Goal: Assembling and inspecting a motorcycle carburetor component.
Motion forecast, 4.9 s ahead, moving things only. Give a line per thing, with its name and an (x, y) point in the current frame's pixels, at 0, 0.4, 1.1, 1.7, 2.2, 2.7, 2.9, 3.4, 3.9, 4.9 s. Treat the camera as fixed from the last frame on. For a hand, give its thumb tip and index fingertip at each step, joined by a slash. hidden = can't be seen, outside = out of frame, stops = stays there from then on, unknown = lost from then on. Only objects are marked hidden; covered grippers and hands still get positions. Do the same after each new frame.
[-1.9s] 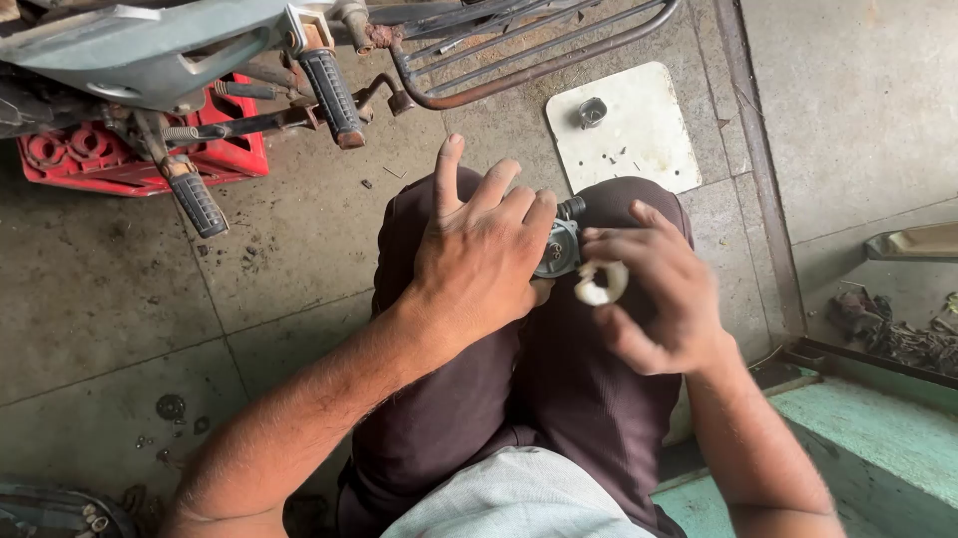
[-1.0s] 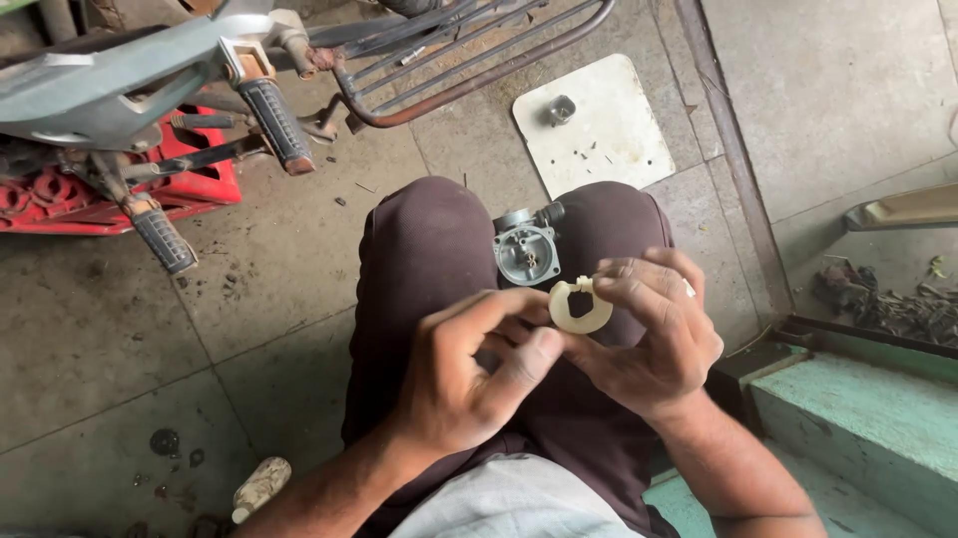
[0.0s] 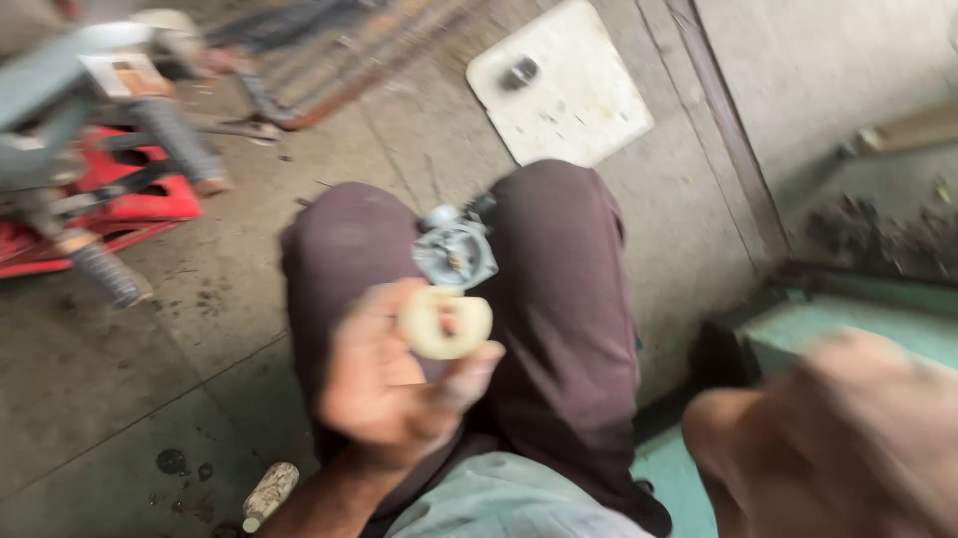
cream plastic horseshoe float: (445, 321) (300, 340) (233, 318) (380, 326) (506, 473) (554, 455) (550, 450) (553, 442) (548, 418) (495, 374)
tiny float needle valve: hidden hidden hidden hidden (536, 367) (557, 420) (554, 408) (554, 416) (550, 394) hidden
left hand: (480, 356)/(405, 288) (343, 386)/(314, 331) (204, 324)/(226, 291) (413, 376)/(360, 289) (551, 525)/(468, 427) (599, 498)/(514, 433) (598, 503)/(511, 432) (598, 497)/(517, 426) (594, 471)/(510, 412) (514, 373)/(468, 371)
right hand: (732, 435)/(749, 394) (744, 177)/(728, 179) (561, 152)/(559, 152) (690, 119)/(698, 107) (580, 382)/(573, 361) (574, 478)/(555, 409) (571, 450)/(553, 397) (593, 472)/(549, 402) (560, 410)/(543, 367) (550, 411)/(538, 369)

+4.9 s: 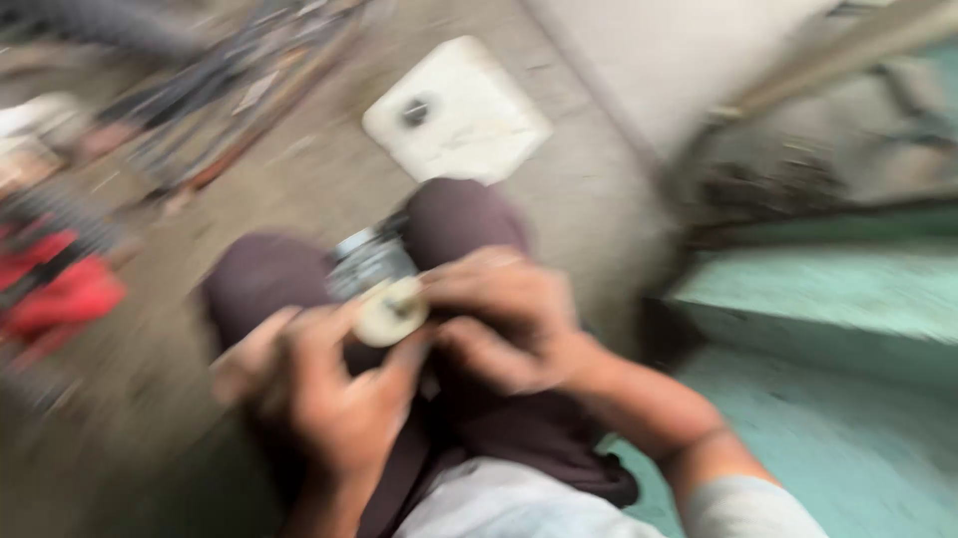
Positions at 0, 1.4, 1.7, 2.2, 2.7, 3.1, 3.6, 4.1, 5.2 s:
grey metal carburetor body: (368, 266) (368, 274) (367, 274) (372, 275) (371, 281) (380, 280) (359, 266) (362, 249) (360, 238)
cream plastic horseshoe float: (391, 311) (361, 289) (362, 289) (370, 292) (368, 296) (372, 287) (353, 268) (358, 251) (357, 241)
left hand: (417, 312)/(367, 315) (397, 284)/(340, 284) (394, 286)/(339, 284) (378, 284)/(340, 279) (403, 301)/(326, 239) (409, 310)/(345, 236) (376, 293)/(330, 231) (375, 276)/(335, 229) (379, 268)/(338, 218)
right hand: (446, 329)/(424, 293) (408, 294)/(385, 272) (409, 295)/(384, 270) (417, 297)/(361, 266) (421, 288)/(362, 268) (440, 266)/(386, 240) (518, 156)/(516, 151) (490, 134)/(480, 137) (482, 143)/(497, 144)

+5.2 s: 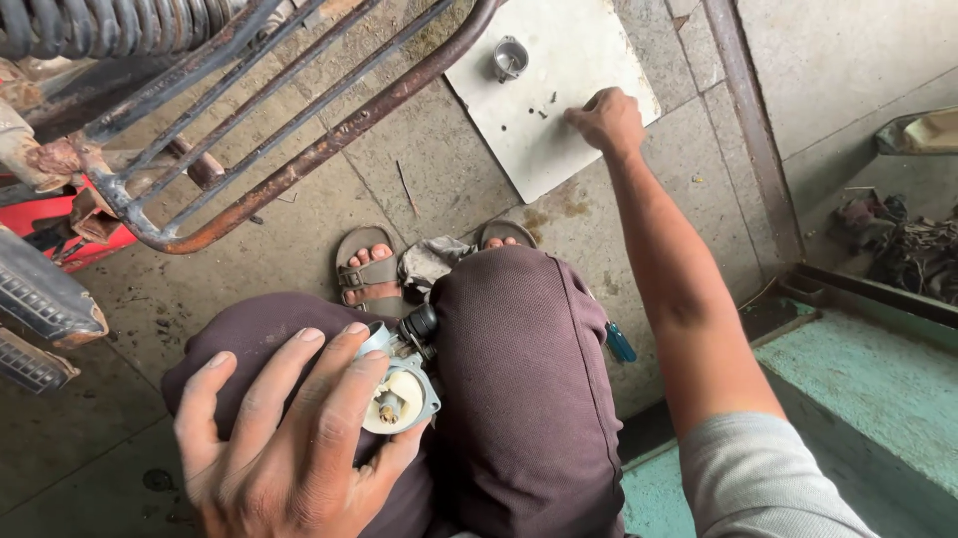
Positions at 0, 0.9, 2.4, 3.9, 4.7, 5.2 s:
grey metal carburetor body: (397, 392) (395, 397) (398, 381) (438, 392) (413, 392) (412, 394)
cream plastic horseshoe float: (392, 402) (392, 407) (393, 392) (437, 399) (412, 397) (413, 398)
thin metal hinge pin: hidden hidden hidden (643, 336) (433, 348) (431, 351)
left hand: (413, 400)/(372, 350) (415, 401)/(372, 355) (410, 393)/(376, 344) (406, 459)/(350, 426) (430, 420)/(385, 373) (432, 416)/(389, 371)
right hand: (569, 116)/(587, 120) (592, 105)/(597, 108) (583, 125)/(582, 113) (659, 355)/(657, 342) (462, 356)/(463, 342) (457, 357)/(454, 345)

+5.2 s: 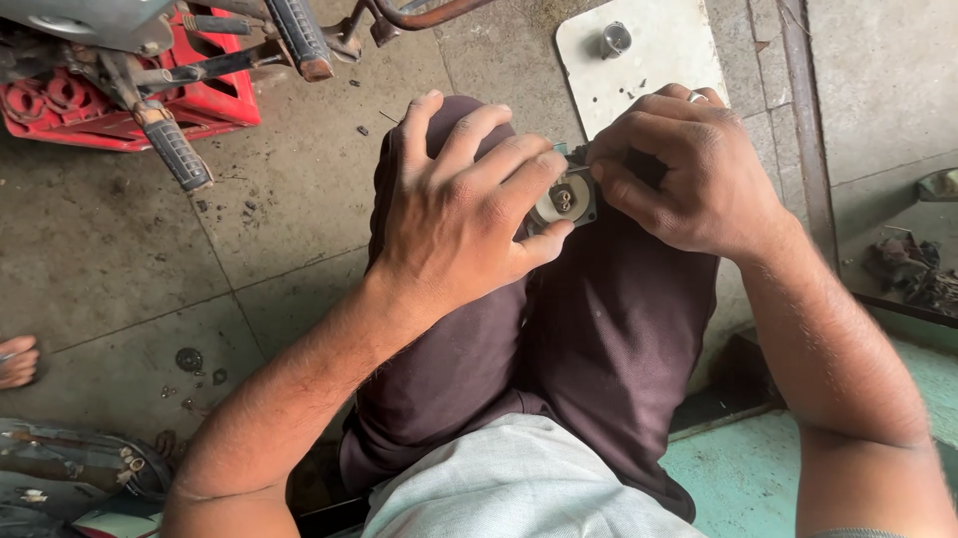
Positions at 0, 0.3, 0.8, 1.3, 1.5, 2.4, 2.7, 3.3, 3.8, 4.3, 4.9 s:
grey metal carburetor body: (563, 194) (561, 194) (559, 193) (561, 193) (561, 193) (563, 194) (560, 196) (562, 196) (558, 196) (570, 208) (543, 332)
cream plastic horseshoe float: (563, 197) (561, 197) (559, 196) (561, 196) (561, 196) (563, 197) (560, 199) (562, 199) (556, 199) (568, 213) (543, 343)
left hand: (566, 226)/(555, 165) (567, 228)/(549, 161) (565, 224)/(548, 162) (568, 223)/(537, 171) (565, 221)/(532, 175) (559, 218)/(515, 187) (561, 222)/(513, 189) (561, 219)/(519, 186) (562, 246)/(536, 122) (575, 259)/(564, 147) (494, 241)/(598, 226)
right hand: (599, 175)/(602, 160) (596, 174)/(602, 160) (592, 173)/(597, 159) (588, 172)/(593, 158) (591, 166)/(596, 156) (593, 166)/(595, 151) (581, 167)/(583, 150) (573, 169)/(577, 152) (578, 161)/(583, 145) (586, 276)/(607, 129) (563, 388)/(572, 296)

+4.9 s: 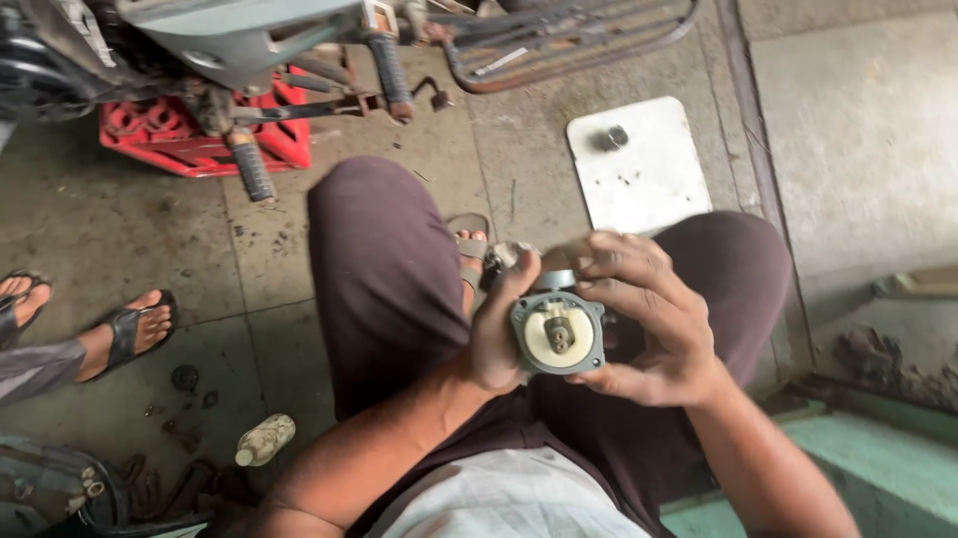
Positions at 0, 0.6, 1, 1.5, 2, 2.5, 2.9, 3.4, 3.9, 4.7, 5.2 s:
grey metal carburetor body: (558, 326) (555, 328) (552, 330) (547, 321) (542, 313) (527, 295) (521, 289) (516, 270) (583, 245) (555, 234) (582, 236)
cream plastic horseshoe float: (558, 335) (561, 344) (558, 341) (552, 333) (548, 322) (530, 306) (526, 299) (523, 282) (535, 271) (561, 251) (584, 292)
left hand: (525, 247)/(606, 245) (524, 269)/(592, 272) (542, 286)/(592, 267) (515, 275)/(589, 257) (522, 304)/(570, 246) (477, 248)/(548, 242) (464, 239)/(537, 224) (471, 215)/(528, 201) (606, 256)/(626, 147) (511, 167)/(580, 142) (592, 215)/(623, 157)
right hand: (572, 377)/(586, 292) (561, 369)/(586, 305) (556, 365)/(578, 306) (554, 357)/(595, 285) (560, 355)/(600, 270) (542, 353)/(563, 337) (538, 358)/(560, 335) (575, 344)/(590, 313) (618, 332)/(626, 294) outside/(883, 429) outside/(920, 460)

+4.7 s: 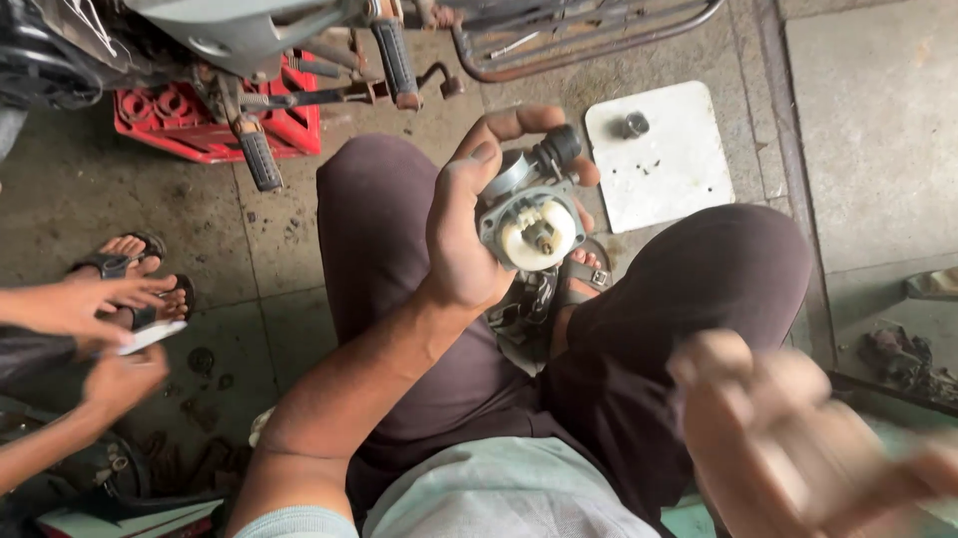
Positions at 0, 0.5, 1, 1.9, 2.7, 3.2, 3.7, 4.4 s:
grey metal carburetor body: (531, 218) (547, 214) (545, 226) (563, 250) stops
cream plastic horseshoe float: (537, 235) (549, 269) (554, 276) hidden (570, 267) (566, 257) stops
left hand: (488, 152)/(555, 129) (551, 192)/(587, 140) (531, 191)/(581, 131) (583, 232)/(620, 158) (526, 184)/(592, 168) (521, 170)/(597, 162) (523, 169)/(596, 165) (524, 174)/(591, 169)
right hand: outside/(831, 399) outside/(872, 432) (807, 514)/(719, 385) (736, 483)/(661, 375) (579, 380)/(590, 308) (584, 384)/(606, 291) (589, 392)/(602, 300) (601, 391)/(608, 310)

